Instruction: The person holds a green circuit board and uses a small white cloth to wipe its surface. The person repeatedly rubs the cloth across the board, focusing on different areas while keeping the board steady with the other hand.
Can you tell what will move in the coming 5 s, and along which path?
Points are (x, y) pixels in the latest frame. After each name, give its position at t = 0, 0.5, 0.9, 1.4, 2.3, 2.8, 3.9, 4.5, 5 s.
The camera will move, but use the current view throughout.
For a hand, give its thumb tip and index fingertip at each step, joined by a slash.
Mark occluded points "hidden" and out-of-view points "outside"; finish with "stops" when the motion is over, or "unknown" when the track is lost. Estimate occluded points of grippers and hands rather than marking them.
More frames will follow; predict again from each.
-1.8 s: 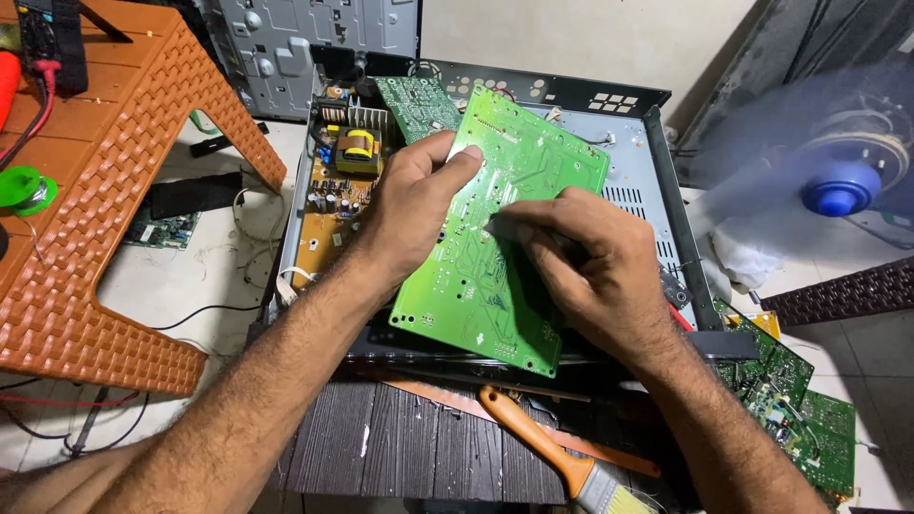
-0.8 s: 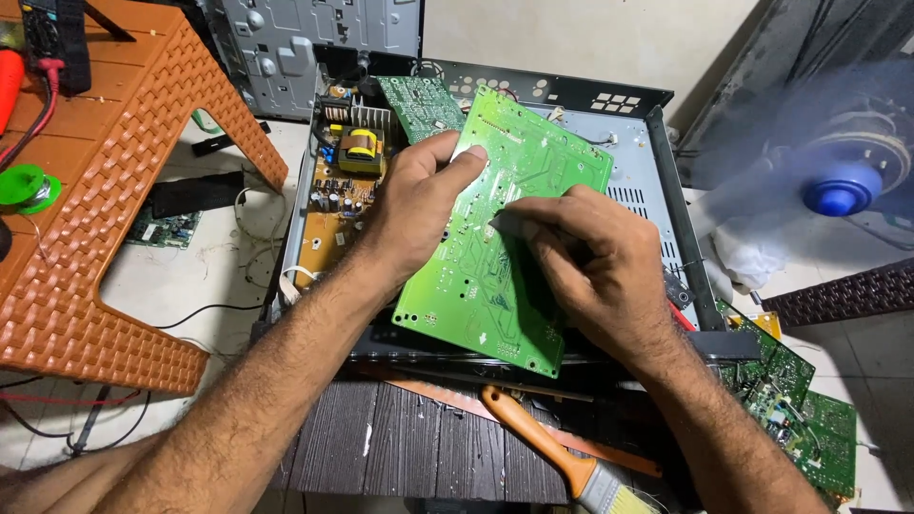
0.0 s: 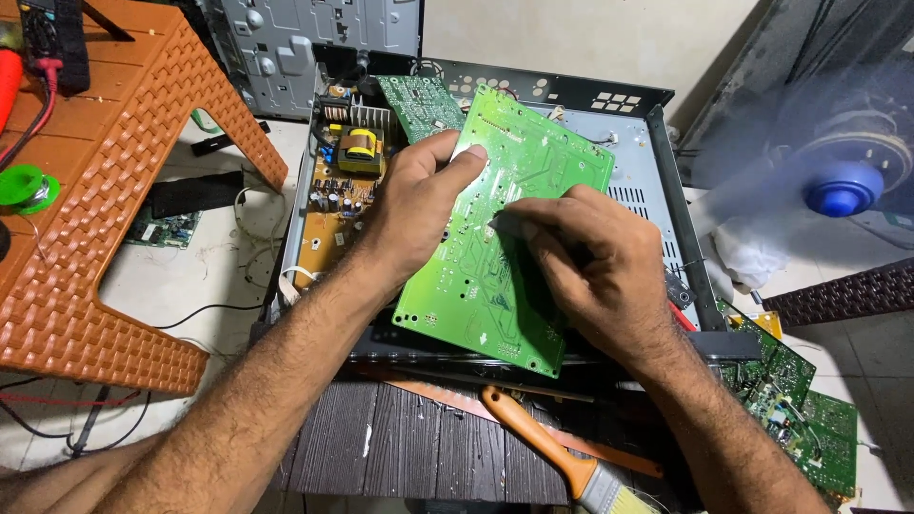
left hand: (482, 148)/(441, 183) (481, 148)/(443, 184) (481, 149)/(442, 185) (482, 149)/(466, 189) (482, 148)/(464, 189) (483, 149)/(448, 184) stops

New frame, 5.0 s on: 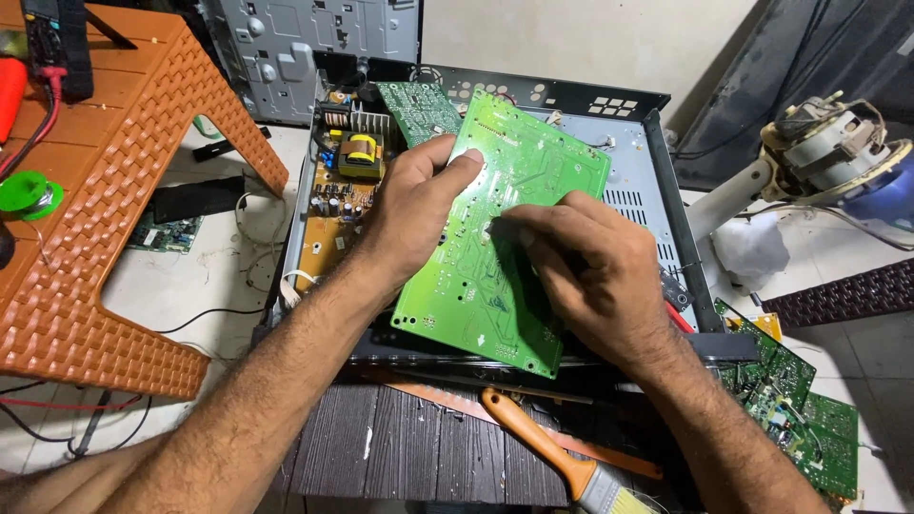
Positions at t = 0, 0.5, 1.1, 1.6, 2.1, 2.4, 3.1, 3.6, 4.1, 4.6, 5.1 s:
left hand: (479, 151)/(440, 185) (478, 152)/(453, 187) (479, 151)/(447, 186) (478, 152)/(446, 187) (478, 152)/(445, 188) (478, 153)/(443, 189) (480, 153)/(490, 148) (480, 152)/(474, 182) (478, 154)/(457, 189) (477, 153)/(449, 167) (477, 152)/(446, 190)

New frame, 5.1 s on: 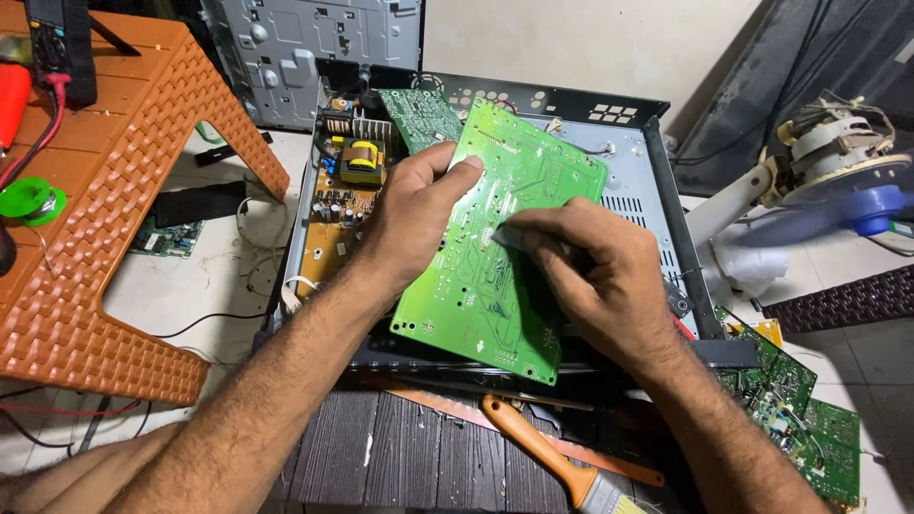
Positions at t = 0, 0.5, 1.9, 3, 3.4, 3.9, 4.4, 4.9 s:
left hand: (476, 159)/(446, 196) (476, 158)/(461, 152) (476, 158)/(450, 171) (477, 155)/(463, 135) (478, 154)/(453, 197) (469, 157)/(461, 140) stops
right hand: (533, 245)/(508, 225) (533, 244)/(506, 227) (533, 241)/(509, 227) (547, 232)/(533, 205) (527, 232)/(514, 212) (521, 242)/(503, 221) (520, 240)/(505, 218) (528, 233)/(515, 212)

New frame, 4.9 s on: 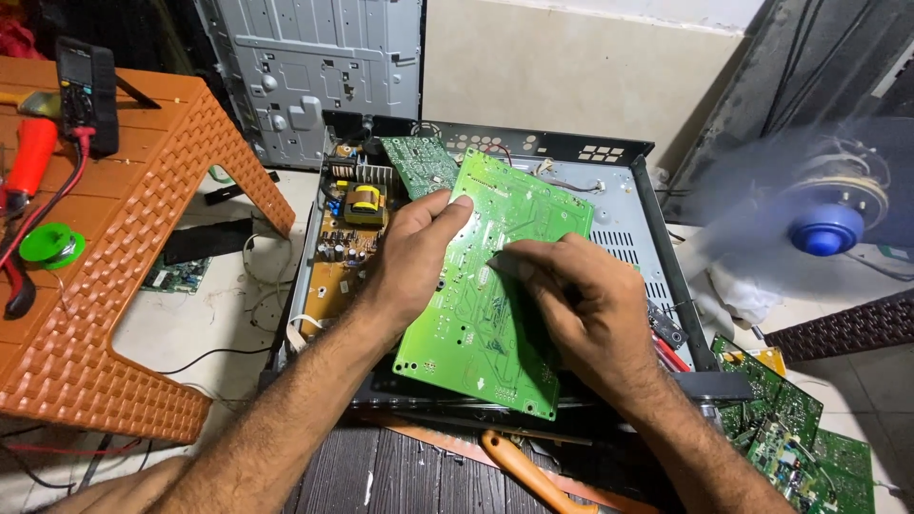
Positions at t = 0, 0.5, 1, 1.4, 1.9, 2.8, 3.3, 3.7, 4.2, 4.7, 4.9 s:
left hand: (466, 200)/(461, 181) (466, 201)/(462, 183) (467, 201)/(481, 192) (468, 202)/(473, 186) (467, 201)/(475, 188) (468, 201)/(477, 190) (466, 201)/(473, 189) (466, 202)/(481, 195) (465, 200)/(475, 190) (465, 201)/(470, 184) (465, 201)/(476, 191)

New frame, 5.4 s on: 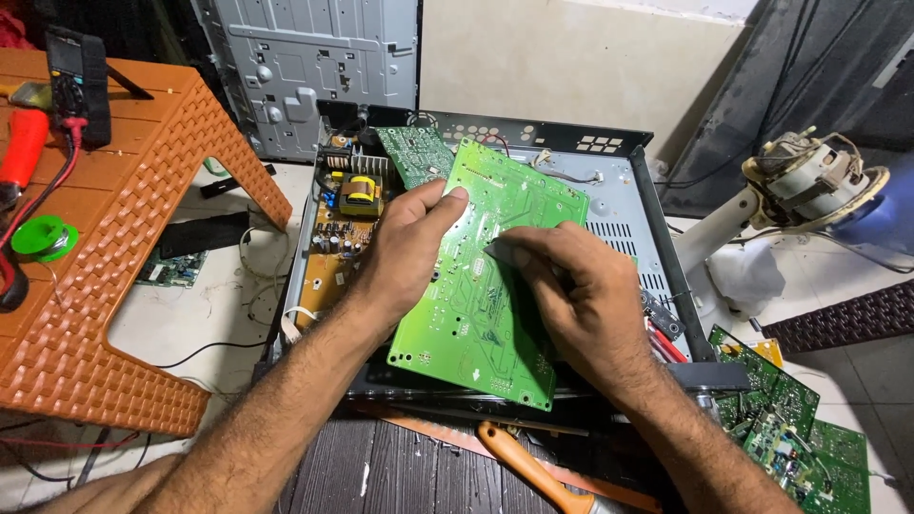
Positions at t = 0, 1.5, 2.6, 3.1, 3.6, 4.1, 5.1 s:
left hand: (462, 192)/(460, 232) (463, 193)/(461, 231) (462, 192)/(475, 222) (461, 191)/(482, 205) (461, 190)/(472, 180) (462, 191)/(481, 209) (461, 192)/(479, 206)

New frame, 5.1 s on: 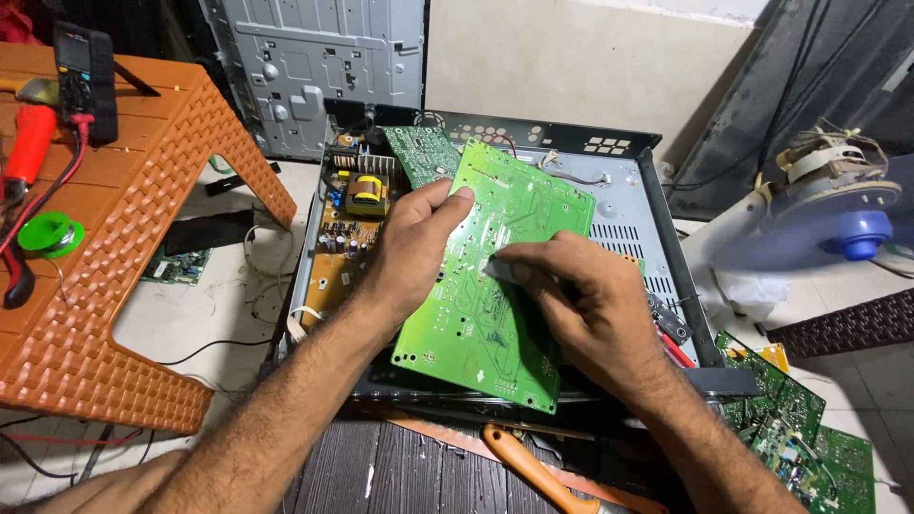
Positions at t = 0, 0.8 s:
left hand: (468, 193)/(486, 207) (468, 192)/(481, 189)

